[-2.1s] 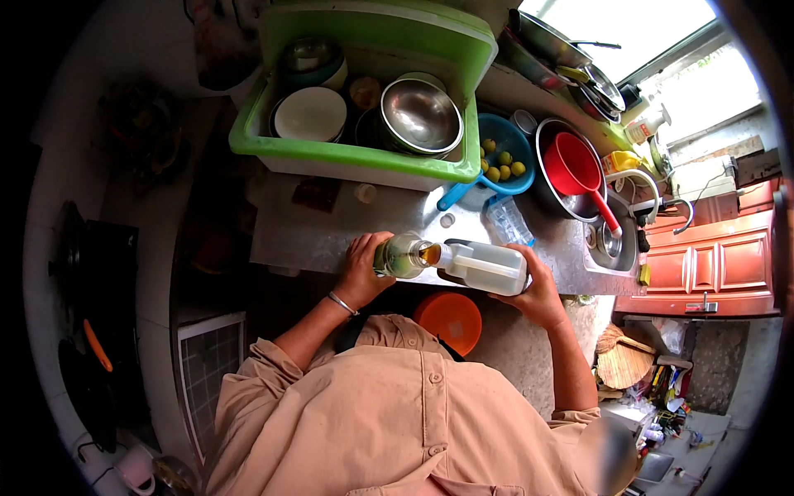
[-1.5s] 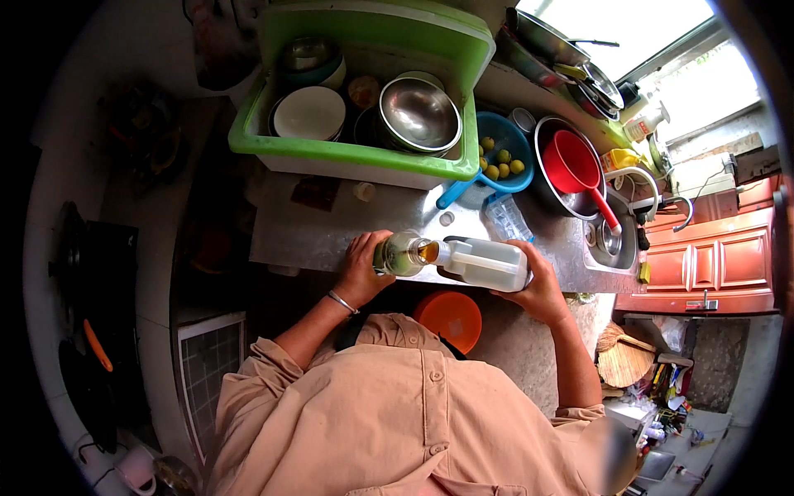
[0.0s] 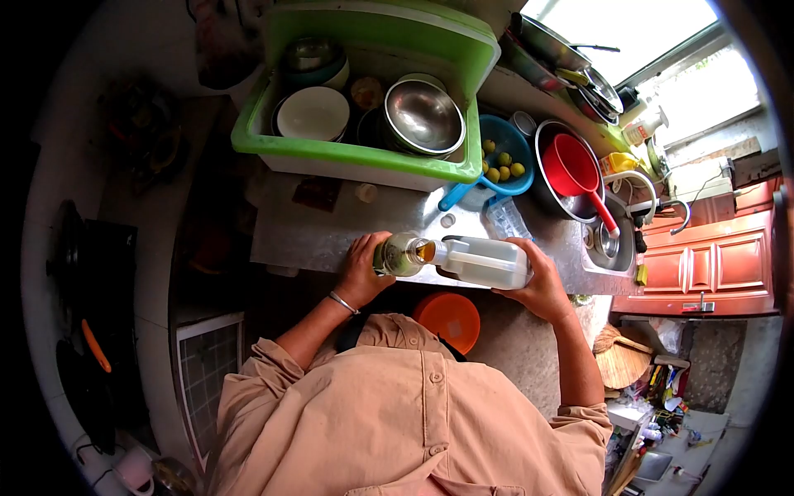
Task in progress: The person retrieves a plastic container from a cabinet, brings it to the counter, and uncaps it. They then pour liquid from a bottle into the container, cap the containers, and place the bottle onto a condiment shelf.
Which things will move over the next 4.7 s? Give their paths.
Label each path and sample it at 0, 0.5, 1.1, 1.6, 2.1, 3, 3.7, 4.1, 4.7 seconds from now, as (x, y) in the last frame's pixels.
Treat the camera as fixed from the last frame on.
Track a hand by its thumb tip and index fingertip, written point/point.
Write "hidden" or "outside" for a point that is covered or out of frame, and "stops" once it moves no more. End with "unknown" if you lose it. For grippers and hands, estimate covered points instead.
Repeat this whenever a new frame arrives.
translucent white plastic jug: (484, 263) (483, 262) (482, 264) (480, 264) (478, 263) (474, 261) (467, 256) stops
clear glass bottle: (398, 254) (398, 255) (396, 256) (394, 258) (393, 257) (388, 257) (384, 253) stops

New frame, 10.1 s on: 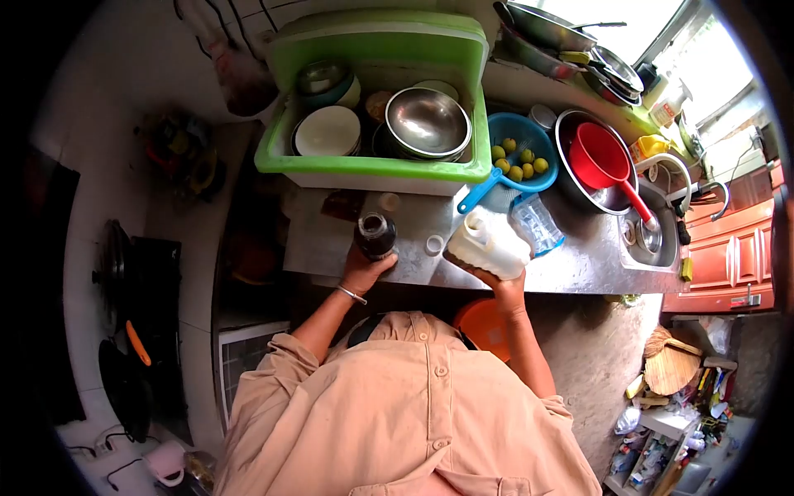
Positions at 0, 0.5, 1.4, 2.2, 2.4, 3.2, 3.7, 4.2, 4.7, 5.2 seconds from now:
translucent white plastic jug: (489, 244) (500, 243) (500, 256) (515, 268) (515, 267) (526, 266) (534, 268) (520, 271) (517, 273) (525, 280)
clear glass bottle: (375, 236) (364, 215) stops
small translucent inner plug: (471, 223) (471, 223) (471, 223) (474, 235) (491, 234) hidden hidden hidden hidden hidden
left hand: (398, 263)/(391, 241) (387, 232)/(378, 220) (421, 265)/(422, 254) (478, 245)/(486, 232) (492, 242)/(495, 222) (512, 260)/(528, 240) (516, 259)/(531, 242) (513, 255)/(520, 240) (518, 265)/(507, 217) (531, 273)/(531, 244)
right hand: (472, 274)/(488, 245) (490, 268)/(512, 243) (487, 279)/(507, 255) (503, 288)/(522, 268) (504, 287)/(524, 267) (505, 286)/(525, 264) (545, 285)/(575, 256) (505, 205)/(508, 184) (497, 208)/(497, 192) (491, 224)/(492, 208)

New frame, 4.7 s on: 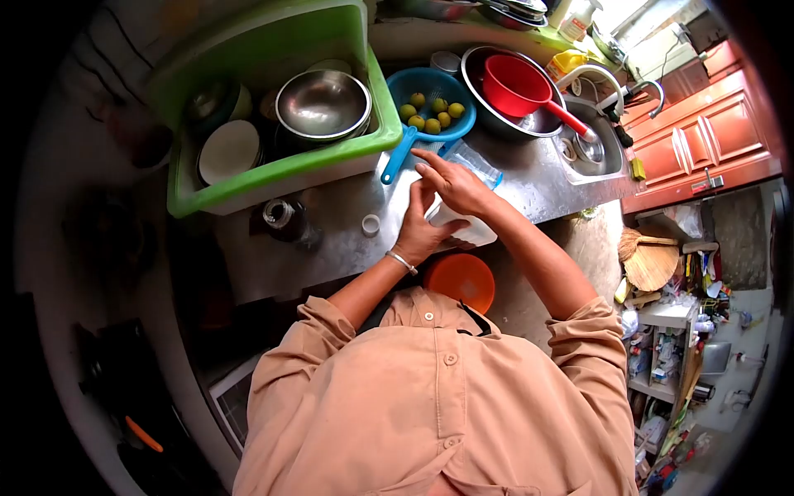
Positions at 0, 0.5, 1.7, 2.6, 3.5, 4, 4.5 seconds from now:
white screw cap: (371, 224) (371, 224) (389, 220) (444, 196) (460, 193) stops
left hand: (462, 218)/(434, 173) (478, 221)/(469, 192) (392, 231)/(398, 216) (462, 208)/(454, 191) (462, 208)/(471, 183) (467, 209)/(476, 185) (456, 207)/(467, 160)
right hand: (420, 167)/(416, 151) (420, 185)/(417, 169) (471, 245)/(495, 204) (476, 239)/(495, 207) stops

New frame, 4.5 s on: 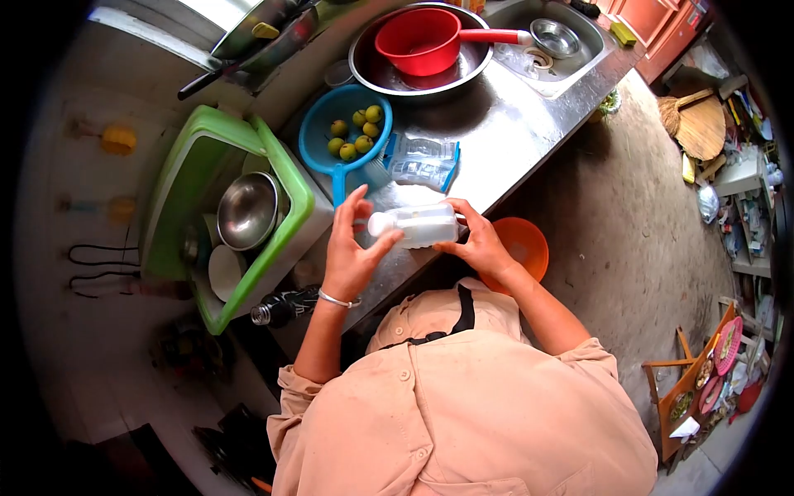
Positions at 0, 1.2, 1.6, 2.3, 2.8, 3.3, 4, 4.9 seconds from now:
translucent white plastic jug: (419, 226) (420, 226) (417, 234) (359, 316) (352, 438) (368, 481) outside outside
white screw cap: (380, 224) (377, 221) (375, 232) (297, 336) (313, 479) outside outside outside
left hand: (383, 238)/(366, 188) (397, 228)/(380, 207) (390, 235)/(366, 225) (323, 345)/(300, 319) (325, 471)/(285, 461) outside outside outside
right hand: (434, 245)/(444, 205) (436, 249)/(438, 199) (438, 245)/(429, 209) (382, 318)/(357, 289) (377, 443)/(343, 425) (387, 481)/(356, 470) (423, 492)/(400, 495) outside

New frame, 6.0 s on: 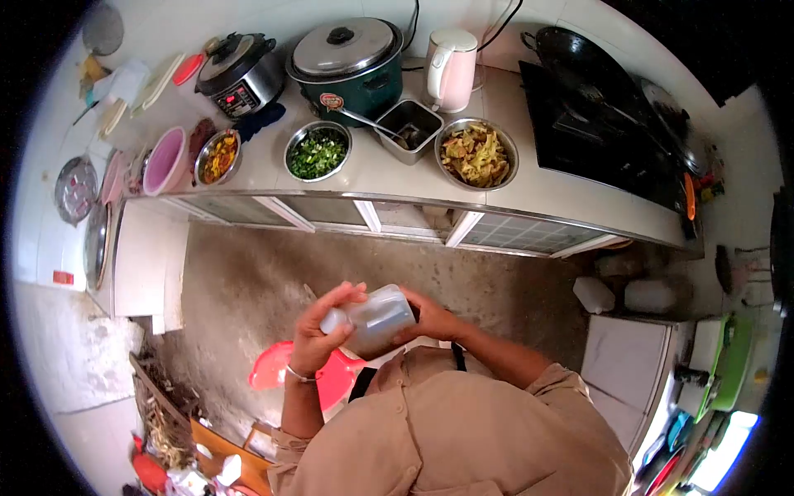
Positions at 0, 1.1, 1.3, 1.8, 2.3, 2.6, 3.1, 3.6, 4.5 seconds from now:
translucent white plastic jug: (375, 321) (359, 269) (369, 258) (380, 265) (380, 262) (383, 266) (432, 246) hidden hidden
white screw cap: (333, 322) (331, 239) (338, 229) (358, 233) (357, 233) (359, 237) hidden hidden hidden
left hand: (355, 327)/(349, 283) (345, 254)/(359, 219) (357, 231)/(352, 205) (373, 244)/(385, 219) (372, 234)/(378, 217) (376, 244)/(383, 222) (367, 267)/(363, 254) (354, 313)/(354, 306) (356, 325)/(353, 313)
right hand: (394, 342)/(379, 296) (367, 289)/(368, 255) (370, 280)/(383, 245) (384, 281)/(383, 254) (382, 275)/(384, 250) (384, 281)/(385, 256) (421, 249)/(437, 243) (422, 210)/(434, 207) (418, 280)/(421, 275)

